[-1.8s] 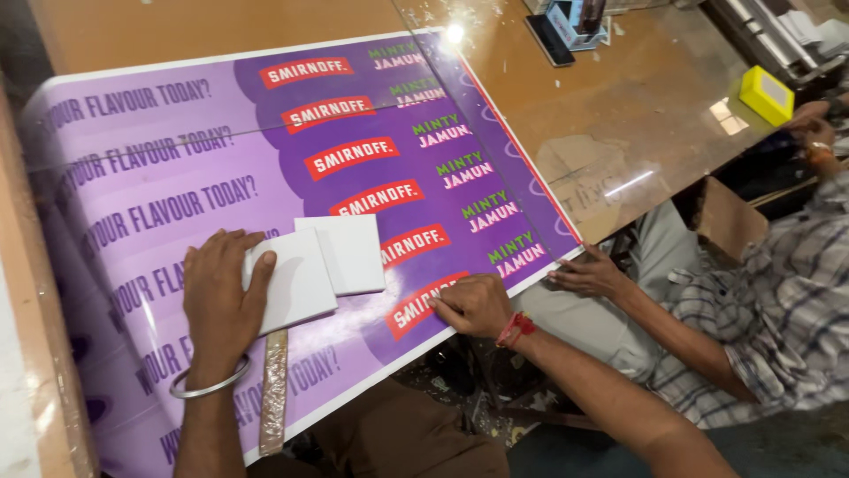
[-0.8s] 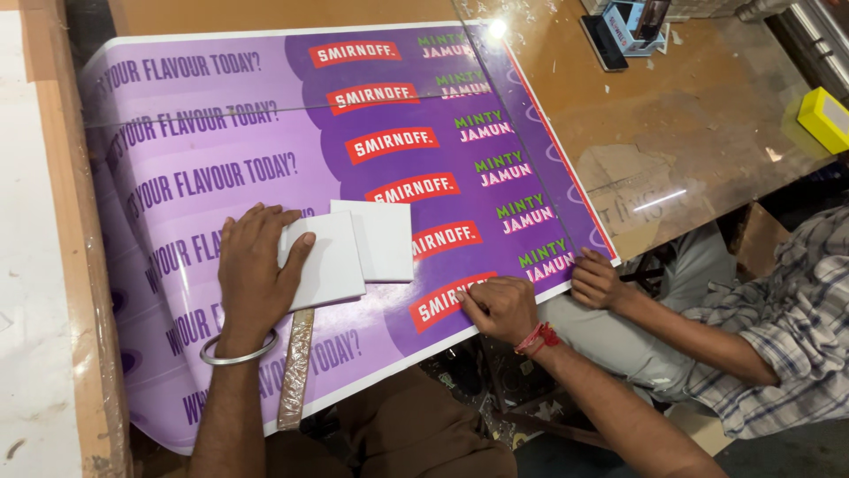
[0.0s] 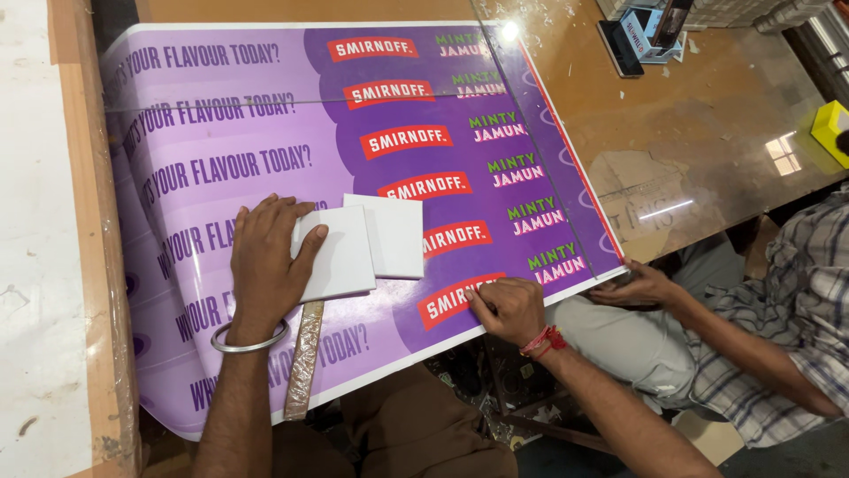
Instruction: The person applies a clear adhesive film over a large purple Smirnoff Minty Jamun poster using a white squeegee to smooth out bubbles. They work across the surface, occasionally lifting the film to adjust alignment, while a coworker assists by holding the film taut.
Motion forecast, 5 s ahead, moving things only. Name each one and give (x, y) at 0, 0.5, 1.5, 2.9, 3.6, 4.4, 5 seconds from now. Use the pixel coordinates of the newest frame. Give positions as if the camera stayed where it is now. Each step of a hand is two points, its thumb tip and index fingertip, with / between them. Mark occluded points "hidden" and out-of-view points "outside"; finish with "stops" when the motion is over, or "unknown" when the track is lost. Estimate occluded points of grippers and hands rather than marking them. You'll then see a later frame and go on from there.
shallow white box half with grey-brown interior: (332, 254) (332, 254) (332, 254) (332, 254) (333, 264) (277, 228) (369, 257)
left hand: (323, 227)/(307, 207) (323, 227)/(307, 208) (321, 227)/(306, 208) (328, 228)/(312, 207) (322, 242)/(305, 219) (356, 277)/(279, 205) (396, 297)/(374, 247)
right hand: (469, 290)/(489, 306) (469, 289)/(487, 305) (468, 289)/(487, 306) (473, 286)/(492, 304) (474, 292)/(486, 304) (387, 295)/(388, 251) (393, 283)/(416, 225)

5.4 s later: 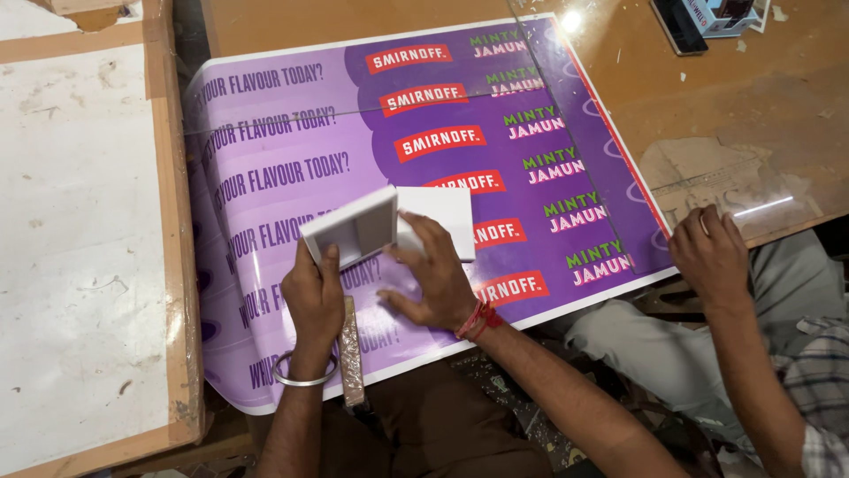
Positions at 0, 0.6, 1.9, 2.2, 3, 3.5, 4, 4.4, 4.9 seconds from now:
shallow white box half with grey-brown interior: (352, 230) (316, 228) (345, 273) (348, 264) (320, 261) (323, 261) (347, 302) (356, 290) (365, 314)
flat tape-wrapped brown stick: (350, 351) (343, 356) (393, 280) (384, 286) (343, 285) (288, 283) (328, 278) (351, 354) (299, 305)
left hand: (332, 245)/(329, 243) (297, 246)/(306, 244) (314, 281)/(274, 239) (340, 308)/(339, 277) (327, 306)/(316, 285) (300, 311)/(288, 290) (291, 309)/(291, 295) (318, 373)/(317, 364) (283, 343)/(277, 336)
right hand: (376, 303)/(385, 251) (353, 377)/(336, 359) (357, 307)/(363, 279) (354, 318)/(361, 275) (329, 311)/(335, 234) (340, 315)/(340, 230) (375, 343)/(346, 259) (384, 331)/(354, 276) (396, 318)/(388, 314)

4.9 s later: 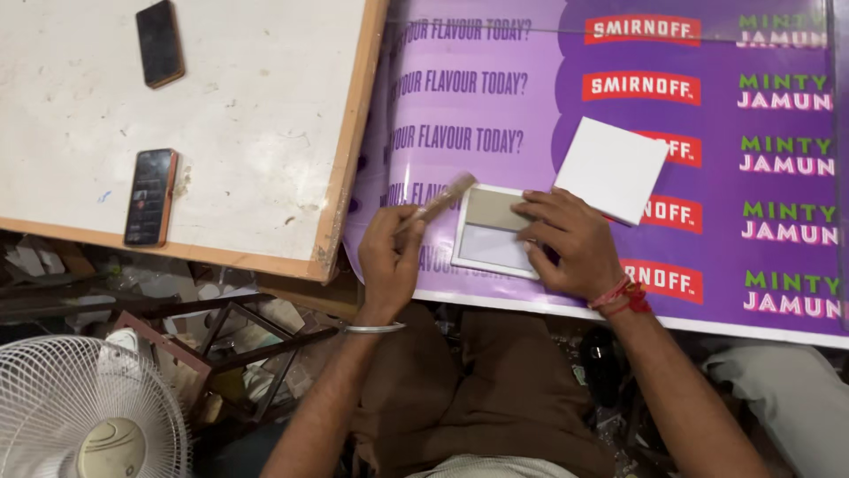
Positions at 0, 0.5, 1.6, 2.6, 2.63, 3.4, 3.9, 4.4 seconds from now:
shallow white box half with grey-brown interior: (499, 231) (500, 219) (496, 247) (497, 242) (499, 244) (508, 242) (504, 241) (473, 250)
flat tape-wrapped brown stick: (435, 206) (480, 224) (459, 277) (464, 243) (471, 242) (488, 222) (484, 171) (472, 208)
left hand: (423, 222)/(419, 215) (450, 227)/(461, 217) (435, 260)/(445, 256) (437, 236)/(442, 230) (444, 231)/(451, 224) (464, 227)/(466, 217) (476, 200)/(476, 172) (455, 224)/(457, 197)
right hand: (531, 244)/(525, 236) (530, 218)/(527, 209) (505, 218)/(516, 189) (517, 216)/(510, 188) (519, 216)/(512, 186) (525, 211)/(534, 205) (520, 210)/(531, 204) (482, 215)/(490, 204)

